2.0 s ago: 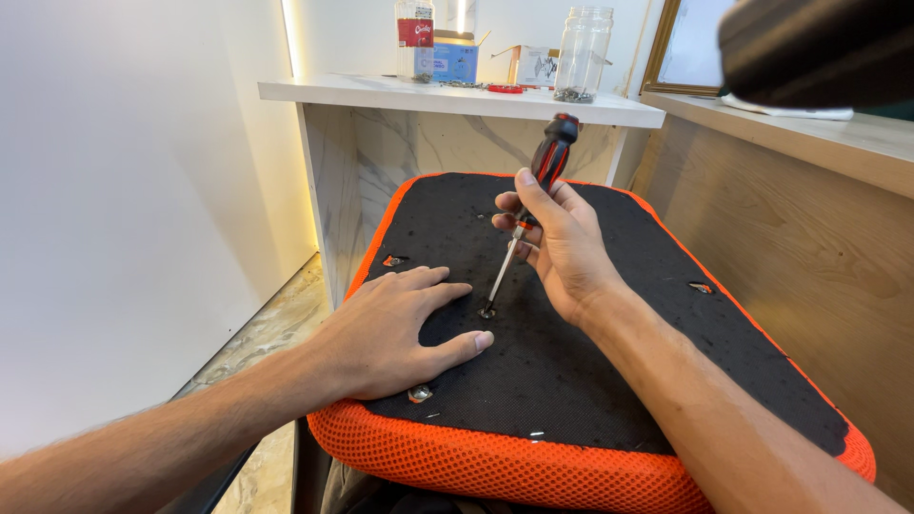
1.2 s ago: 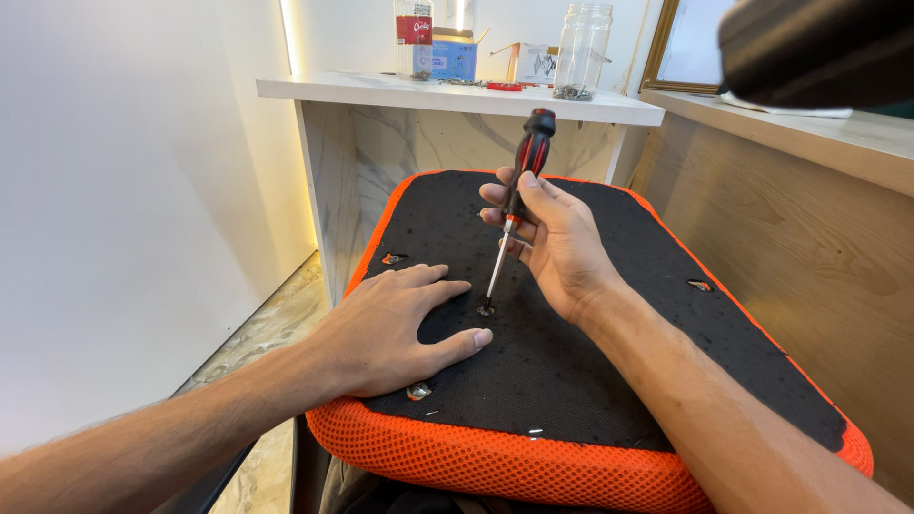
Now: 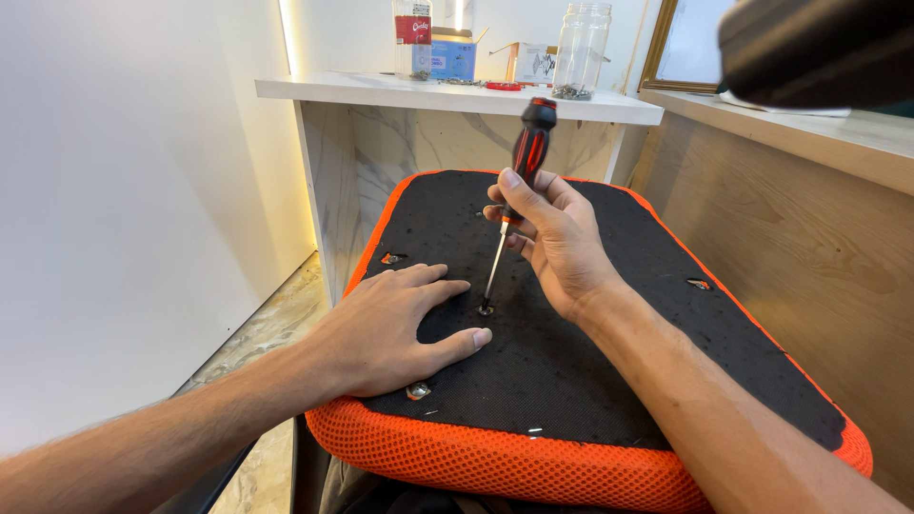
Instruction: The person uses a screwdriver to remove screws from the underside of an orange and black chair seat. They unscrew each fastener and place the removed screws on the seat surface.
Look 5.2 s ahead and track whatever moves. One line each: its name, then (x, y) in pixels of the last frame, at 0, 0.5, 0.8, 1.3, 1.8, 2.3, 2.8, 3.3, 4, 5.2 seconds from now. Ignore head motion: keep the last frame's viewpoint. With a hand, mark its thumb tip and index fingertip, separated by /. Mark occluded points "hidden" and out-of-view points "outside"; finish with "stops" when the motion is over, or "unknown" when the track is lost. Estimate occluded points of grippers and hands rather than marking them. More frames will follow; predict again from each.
right hand: (518, 172)/(503, 183) (521, 171)/(506, 185) (538, 176)/(503, 181) (541, 176)/(507, 180) (541, 170)/(504, 172) (526, 178)/(498, 181) (534, 173)/(496, 180) (537, 171)/(498, 177) (538, 170)/(502, 178) (522, 179)/(504, 179)

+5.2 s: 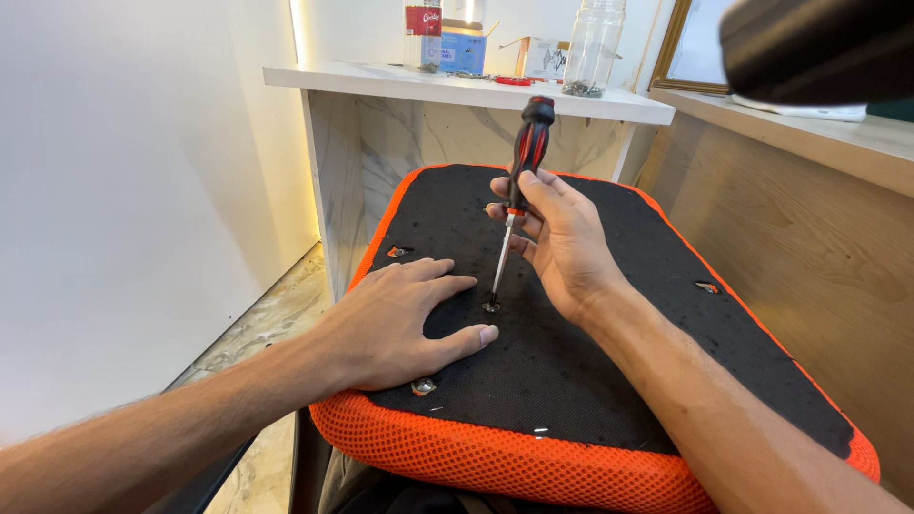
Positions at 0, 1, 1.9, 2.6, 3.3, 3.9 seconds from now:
red and black screwdriver: (517, 198) (523, 202) (527, 204) (512, 198) (537, 209) (525, 206)
right hand: (533, 175)/(513, 174) (535, 171)/(514, 169) (549, 167)/(508, 176) (520, 174)/(507, 180) (540, 167)/(516, 180) (551, 166)/(509, 180)

